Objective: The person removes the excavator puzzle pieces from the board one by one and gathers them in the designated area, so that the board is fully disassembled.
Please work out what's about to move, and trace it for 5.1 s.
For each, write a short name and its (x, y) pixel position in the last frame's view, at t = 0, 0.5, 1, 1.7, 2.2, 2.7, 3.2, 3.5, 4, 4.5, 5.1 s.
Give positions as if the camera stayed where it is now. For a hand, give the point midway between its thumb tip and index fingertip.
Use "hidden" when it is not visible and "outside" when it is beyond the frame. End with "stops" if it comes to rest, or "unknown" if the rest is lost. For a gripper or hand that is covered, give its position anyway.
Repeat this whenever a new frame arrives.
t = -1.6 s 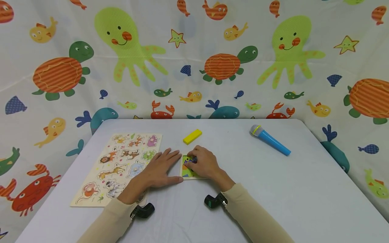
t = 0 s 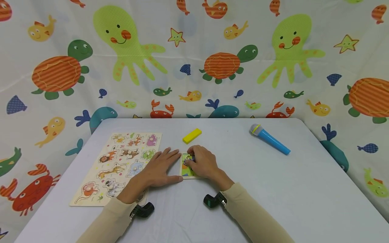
green puzzle piece with excavator arm: (187, 158) (186, 158) (186, 158) (188, 156) (194, 154) (206, 151) (213, 152) (216, 154) (217, 154) (217, 150) (217, 149)
right hand: (183, 157) (183, 155) (183, 155) (185, 153) (192, 151) (205, 148) (212, 149) (215, 150) (216, 151) (216, 148) (216, 145)

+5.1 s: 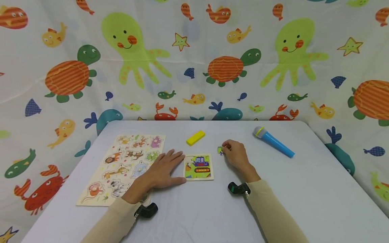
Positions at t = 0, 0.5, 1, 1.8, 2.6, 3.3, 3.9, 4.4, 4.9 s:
right hand: (219, 147) (219, 147) (218, 148) (217, 149) (202, 148) (193, 159) stops

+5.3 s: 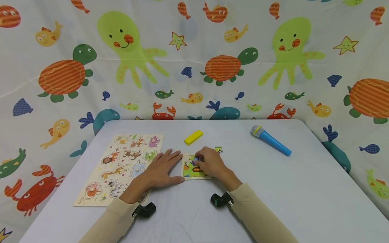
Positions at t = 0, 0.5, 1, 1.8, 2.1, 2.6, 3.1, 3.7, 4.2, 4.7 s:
puzzle piece with blue excavator cab: (196, 159) (196, 159) (196, 159) (196, 159) (196, 158) (196, 158) (196, 158) (195, 156) (203, 148) (213, 142)
right hand: (191, 160) (191, 159) (191, 159) (192, 157) (192, 157) (193, 159) (192, 160) (192, 158) (200, 151) (212, 144)

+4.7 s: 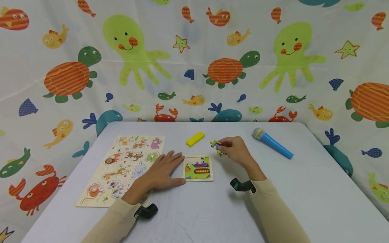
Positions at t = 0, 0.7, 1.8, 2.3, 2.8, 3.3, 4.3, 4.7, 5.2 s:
puzzle piece with blue excavator cab: (215, 144) (225, 145) (231, 150) (231, 150) (231, 150) (231, 150) stops
right hand: (214, 146) (226, 143) (232, 147) (233, 148) (234, 149) (233, 149) (235, 148) (236, 145) (230, 141)

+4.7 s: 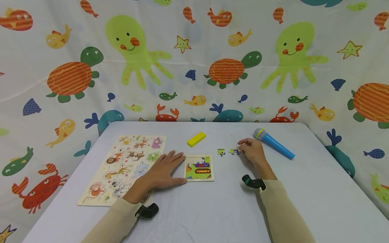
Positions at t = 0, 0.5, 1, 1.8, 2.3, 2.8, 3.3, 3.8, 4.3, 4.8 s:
right hand: (237, 145) (231, 142) (221, 143) (207, 151) (204, 155) (201, 159) stops

